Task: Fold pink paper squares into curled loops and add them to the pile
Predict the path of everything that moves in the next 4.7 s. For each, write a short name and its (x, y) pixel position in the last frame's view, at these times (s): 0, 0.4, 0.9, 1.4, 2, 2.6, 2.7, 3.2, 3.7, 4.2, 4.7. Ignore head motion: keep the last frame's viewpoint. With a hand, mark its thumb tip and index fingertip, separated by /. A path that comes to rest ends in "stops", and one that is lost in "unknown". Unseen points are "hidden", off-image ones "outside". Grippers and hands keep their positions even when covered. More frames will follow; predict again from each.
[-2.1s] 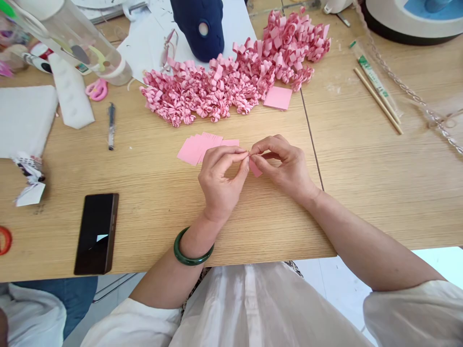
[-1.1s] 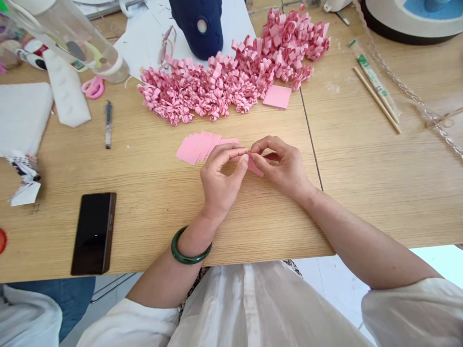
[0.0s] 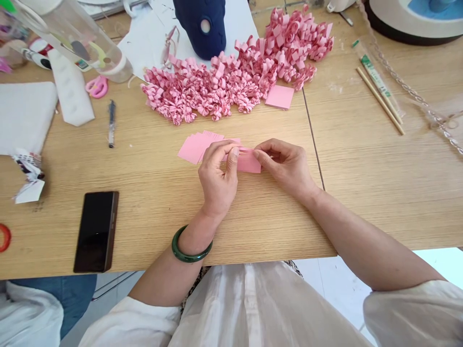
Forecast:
left hand: (239, 147)/(244, 151) (238, 146)/(246, 151) (239, 149)/(241, 151) (246, 153)/(243, 155) (246, 154)/(246, 155) (249, 158)/(241, 161) (250, 157)/(241, 162) (250, 153)/(240, 160) (232, 139)/(246, 146) (241, 147)/(244, 149) (243, 150)/(242, 153)
right hand: (252, 152)/(253, 157) (251, 153)/(252, 158) (253, 152)/(253, 156) (257, 150)/(254, 154) (261, 146)/(258, 151) (257, 149)/(254, 153) (256, 150)/(253, 153) (255, 150)/(255, 154) (257, 144)/(260, 151) (256, 148)/(258, 153) (255, 150)/(256, 155)

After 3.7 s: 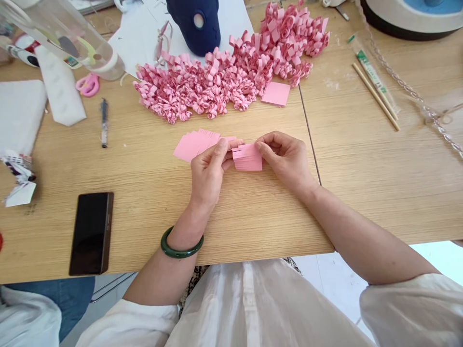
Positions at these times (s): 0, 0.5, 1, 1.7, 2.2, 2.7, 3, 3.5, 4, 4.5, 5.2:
pink paper square with slits: (247, 158) (247, 160) (246, 162) (245, 161) (250, 166) (250, 169) (253, 169) (252, 170) (241, 166) (242, 168) (244, 162)
left hand: (228, 137)/(242, 143) (237, 145)/(240, 147) (240, 148)/(239, 151) (244, 150)/(239, 153) (245, 152)/(240, 157) (245, 153)/(241, 157) (248, 154)/(242, 159) (251, 155)/(245, 161) (244, 150)/(233, 157) (248, 152)/(233, 157) (240, 148)/(242, 149)
right hand: (253, 141)/(256, 149) (252, 145)/(254, 151) (251, 148)/(253, 153) (251, 146)/(252, 151) (241, 157)/(253, 156) (241, 163)/(246, 159) (242, 163)/(247, 162) (244, 163)/(246, 165) (247, 156)/(248, 159) (247, 155)/(250, 159) (252, 150)/(254, 154)

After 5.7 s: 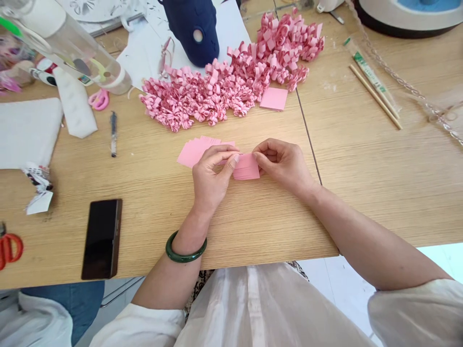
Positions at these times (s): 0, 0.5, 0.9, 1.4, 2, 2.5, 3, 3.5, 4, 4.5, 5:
pink paper square with slits: (246, 167) (245, 172) (244, 174) (247, 170) (246, 172) (241, 175) (243, 171) stops
right hand: (253, 157)/(254, 161) (251, 159)/(251, 163) (249, 161)/(249, 165) (250, 158)/(252, 162) (250, 161)/(249, 163) (242, 166)/(245, 168) (244, 160)/(250, 164) (241, 164)/(246, 167) (242, 161)/(249, 164) stops

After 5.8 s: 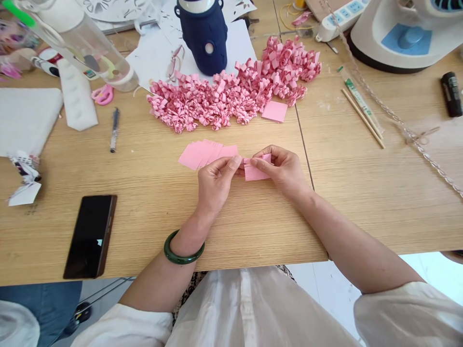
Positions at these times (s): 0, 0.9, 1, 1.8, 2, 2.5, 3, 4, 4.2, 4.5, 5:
pink paper square with slits: (257, 169) (257, 171) (255, 172) (255, 175) (255, 175) (252, 177) (253, 176) (258, 173) stops
left hand: (243, 157)/(247, 162) (246, 160)/(246, 160) (248, 163)/(247, 163) (249, 162)/(248, 168) (249, 164)/(247, 169) (246, 164)/(244, 171) (248, 162)/(247, 169) (248, 165)/(248, 165) (247, 167)/(248, 168) (240, 166)/(244, 170) (245, 167)/(253, 159)
right hand: (248, 159)/(255, 161) (249, 160)/(253, 165) (248, 162)/(252, 166) (244, 164)/(253, 168) (244, 165)/(253, 169) (240, 171)/(248, 172) (242, 167)/(250, 170) (243, 168)/(252, 168) (244, 169)/(252, 169) (245, 167)/(245, 169) (249, 163)/(245, 161)

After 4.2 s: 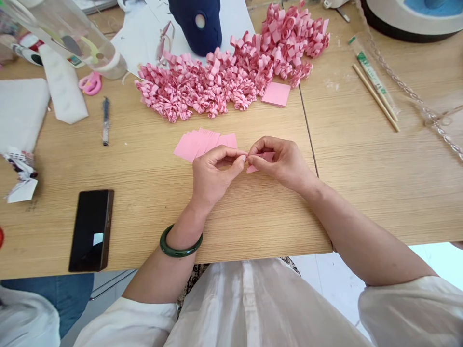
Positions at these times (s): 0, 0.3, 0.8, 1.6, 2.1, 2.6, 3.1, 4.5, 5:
pink paper square with slits: (258, 163) (254, 161) (256, 162) (255, 163) (254, 167) (251, 167) (242, 160) (218, 235) (244, 174)
left hand: (246, 157)/(247, 158) (239, 155)/(243, 159) (245, 157)/(252, 148) (257, 159)/(252, 140) (250, 153)/(249, 140) (245, 152)/(251, 149) (232, 145)/(232, 144) (198, 227)/(203, 215) (223, 162)/(233, 160)
right hand: (243, 159)/(252, 159) (244, 156)/(244, 158) (248, 152)/(244, 150) (248, 147)/(250, 148) (249, 148)/(252, 150) (248, 151)/(250, 154) (262, 132)/(256, 145) (199, 226)/(216, 219) (235, 166)/(247, 170)

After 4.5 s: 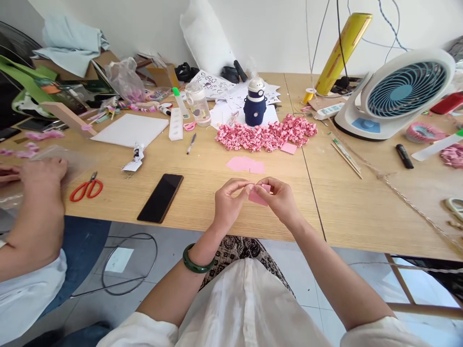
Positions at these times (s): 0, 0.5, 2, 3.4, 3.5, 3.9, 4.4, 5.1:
pink paper square with slits: (259, 195) (271, 176) (279, 170) stops
left hand: (253, 185)/(253, 184) (263, 166)/(265, 170) (274, 164)/(271, 171) (273, 163)/(270, 169) stops
right hand: (253, 185)/(257, 189) (268, 170)/(272, 176) (284, 157)/(280, 169) (285, 156)/(280, 167) (285, 156)/(280, 167) (283, 157)/(279, 167) stops

